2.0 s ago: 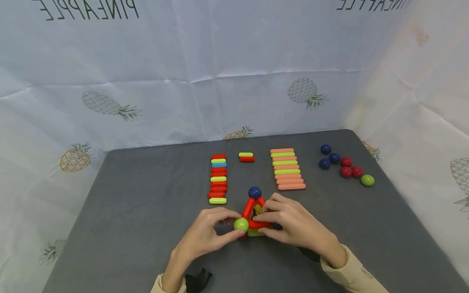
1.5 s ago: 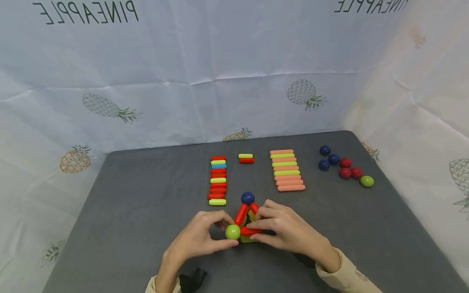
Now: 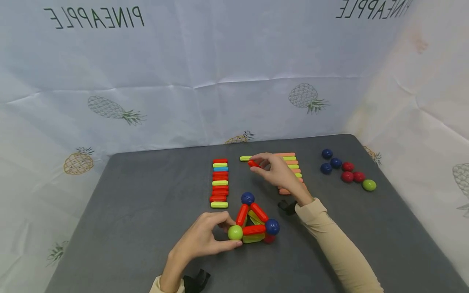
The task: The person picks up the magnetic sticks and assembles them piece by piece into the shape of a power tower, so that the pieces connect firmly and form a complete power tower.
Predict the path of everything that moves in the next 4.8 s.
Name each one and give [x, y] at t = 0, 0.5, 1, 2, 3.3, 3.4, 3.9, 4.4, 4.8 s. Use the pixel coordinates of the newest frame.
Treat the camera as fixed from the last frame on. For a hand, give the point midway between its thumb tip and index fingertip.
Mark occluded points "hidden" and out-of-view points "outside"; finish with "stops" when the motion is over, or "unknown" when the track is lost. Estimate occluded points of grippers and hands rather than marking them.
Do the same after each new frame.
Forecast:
short red magnetic stick: [254, 164] [269, 189] [273, 219] stops
short yellow-green magnetic stick: [246, 159] [246, 159] [246, 159] [246, 159] [241, 170] [242, 180] [249, 190] stops
left hand: [237, 241] [239, 237] [238, 238] [238, 239] [239, 237] [238, 237] [238, 238] [238, 239] [217, 216]
right hand: [250, 167] [268, 195] [272, 224] [269, 227] [242, 173] [243, 182] [249, 193] [250, 193] [273, 221]

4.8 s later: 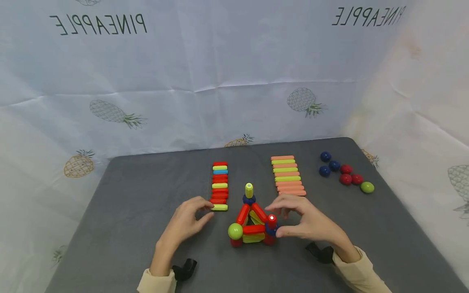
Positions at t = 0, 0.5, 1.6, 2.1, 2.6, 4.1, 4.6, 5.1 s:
short yellow-green magnetic stick: [220, 208] [219, 211] [234, 222] stops
red magnetic ball: [346, 179] [346, 179] [346, 179] [346, 179] [346, 179] [304, 190] [277, 213] [276, 212]
left hand: [216, 218] [218, 215] [237, 227] [239, 229] [239, 232] [239, 237] stops
right hand: [272, 221] [268, 230] [269, 230] [270, 231] [280, 218] [304, 193] [274, 219] [281, 215]

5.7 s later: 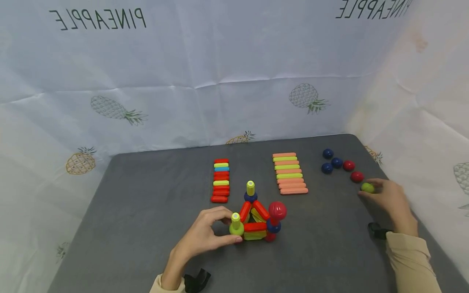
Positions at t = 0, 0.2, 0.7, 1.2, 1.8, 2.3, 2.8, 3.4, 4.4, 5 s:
lime green magnetic ball: [368, 188] [366, 190] [303, 173] [232, 208] [233, 212] stops
dark blue magnetic ball: [327, 168] [327, 168] [327, 168] [327, 168] [327, 168] [327, 168] [327, 168] [327, 168] [281, 154] [250, 176]
right hand: [368, 189] [364, 190] [303, 180] [226, 217] [227, 222] [226, 225] [279, 168] [327, 168] [282, 157] [249, 181]

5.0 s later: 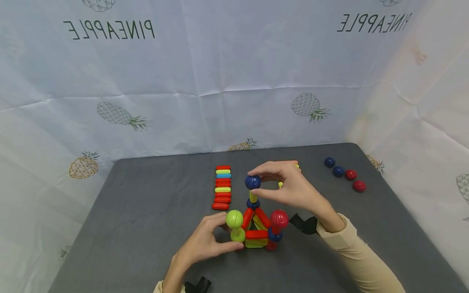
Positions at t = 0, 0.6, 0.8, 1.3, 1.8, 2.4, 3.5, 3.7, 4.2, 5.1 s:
long peach magnetic stick: [296, 199] [296, 199] [296, 199] [296, 199] [294, 201] [295, 179] [256, 222] [258, 223] [255, 223] [258, 226]
left hand: [243, 238] [242, 239] [243, 239] [242, 239] [242, 239] [242, 239] [235, 223] [235, 223] [236, 223] [241, 240]
right hand: [252, 187] [252, 193] [253, 194] [288, 191] [291, 207] [294, 185] [252, 228] [252, 229] [249, 230] [269, 231]

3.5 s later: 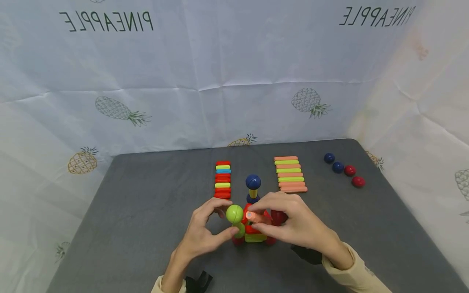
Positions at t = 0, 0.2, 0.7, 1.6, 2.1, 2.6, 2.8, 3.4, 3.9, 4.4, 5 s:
triangular magnetic stick and ball tower: [254, 225] [254, 225] [254, 225] [256, 221] [259, 220] [255, 224] [255, 224] [256, 215] stops
short yellow-green magnetic stick: [253, 194] [253, 194] [253, 194] [253, 194] [277, 202] [275, 215] [274, 215] [275, 216] [278, 216] [278, 216] hidden
red magnetic ball: [278, 216] [278, 216] [278, 216] [279, 214] [265, 230] [246, 230] [245, 230] [239, 212] stops
lime green magnetic ball: [234, 214] [234, 214] [235, 214] [238, 214] [243, 192] [244, 189] [244, 189] [254, 179] stops
dark blue magnetic ball: [253, 182] [253, 182] [253, 182] [253, 183] [280, 191] [280, 204] [279, 205] [280, 206] [284, 204] [284, 204] hidden
long peach magnetic stick: [257, 218] [259, 219] [256, 219] [258, 222] [252, 216] [244, 209] [244, 209] [248, 197] stops
long peach magnetic stick: [294, 189] [294, 189] [294, 189] [294, 189] [294, 189] [294, 189] [294, 189] [293, 192] [299, 163] [279, 178] [263, 206]
left hand: [236, 219] [235, 218] [236, 218] [241, 235] [238, 218] [235, 238] [241, 253] [239, 234] [242, 232] [243, 213] [246, 215]
right hand: [252, 224] [252, 224] [250, 225] [268, 227] [271, 250] [293, 231] [298, 200] [292, 198] [295, 174] [266, 187] [259, 217]

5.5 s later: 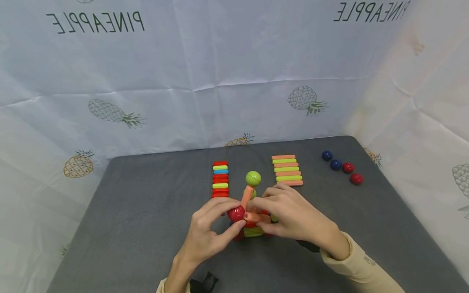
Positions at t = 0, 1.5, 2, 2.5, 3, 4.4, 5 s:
triangular magnetic stick and ball tower: [253, 223] [255, 218] [250, 215] [249, 219] [246, 215] [249, 211] [253, 208]
short yellow-green magnetic stick: hidden [271, 228] hidden hidden hidden [239, 230] [239, 220]
red magnetic ball: [236, 213] [232, 212] [227, 199] [226, 198] [228, 186] [233, 181] [248, 174]
lime green magnetic ball: [253, 178] [258, 182] [266, 189] [267, 196] [267, 197] [268, 197] [276, 215]
dark blue magnetic ball: hidden [276, 218] [261, 229] [251, 234] [238, 226] [238, 218] [239, 208]
long peach magnetic stick: [247, 196] [249, 199] [248, 200] [248, 203] [248, 199] [251, 196] [257, 193]
long peach magnetic stick: [255, 217] [254, 221] [242, 217] [236, 217] [233, 206] [235, 200] [245, 192]
long peach magnetic stick: [291, 183] [289, 184] [289, 188] [289, 172] [293, 182] [278, 201] [258, 215]
left hand: [243, 217] [244, 225] [237, 218] [236, 211] [228, 209] [243, 233] [247, 224]
right hand: [255, 221] [288, 188] [289, 193] [290, 178] [291, 187] [276, 208] [256, 225]

